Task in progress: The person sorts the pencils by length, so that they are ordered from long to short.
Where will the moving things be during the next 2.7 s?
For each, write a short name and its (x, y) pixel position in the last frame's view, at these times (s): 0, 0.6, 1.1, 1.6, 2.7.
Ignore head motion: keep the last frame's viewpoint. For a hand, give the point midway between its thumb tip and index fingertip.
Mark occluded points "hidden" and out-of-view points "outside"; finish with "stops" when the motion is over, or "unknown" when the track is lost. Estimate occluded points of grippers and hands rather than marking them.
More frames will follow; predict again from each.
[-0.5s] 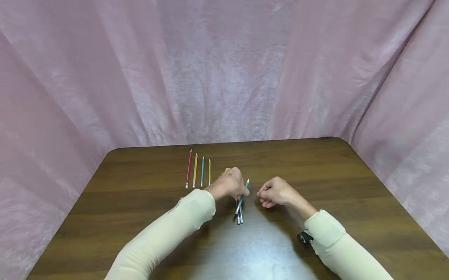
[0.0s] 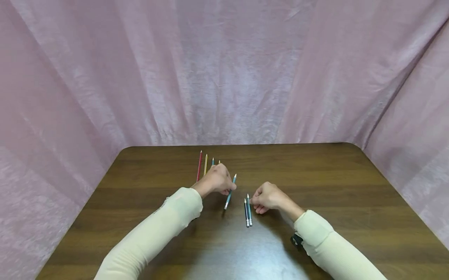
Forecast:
light blue pencil: (230, 192) (223, 188) (223, 182) (224, 176) (227, 176)
short teal pencil: (249, 210) (250, 209) (250, 197) (245, 183) (246, 176)
left hand: (231, 189) (223, 184) (223, 178) (222, 172) (226, 172)
right hand: (249, 202) (247, 204) (247, 193) (244, 179) (243, 173)

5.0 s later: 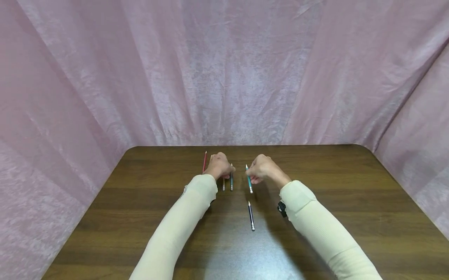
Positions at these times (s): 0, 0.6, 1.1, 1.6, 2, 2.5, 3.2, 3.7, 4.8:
short teal pencil: (249, 179) (244, 177) (241, 177) stops
left hand: (229, 170) (224, 170) (218, 173) (209, 177) (205, 180) (200, 182) (200, 182) (204, 181) (230, 187)
right hand: (247, 174) (241, 173) (239, 173) (237, 174) (237, 174) (238, 174) (237, 175) (241, 176) (248, 210)

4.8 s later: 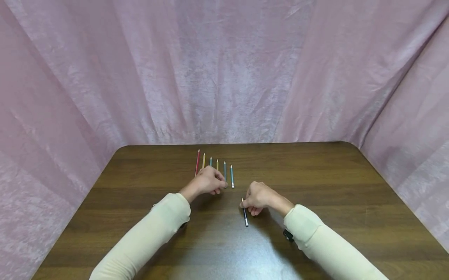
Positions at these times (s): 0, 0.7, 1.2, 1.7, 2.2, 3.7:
short dark navy pencil: (245, 212) (244, 206) (245, 192) (243, 181) (242, 177) (239, 178)
left hand: (224, 185) (216, 185) (206, 184) (201, 181) stops
right hand: (242, 207) (241, 203) (241, 189) (241, 178) (239, 174) (237, 175)

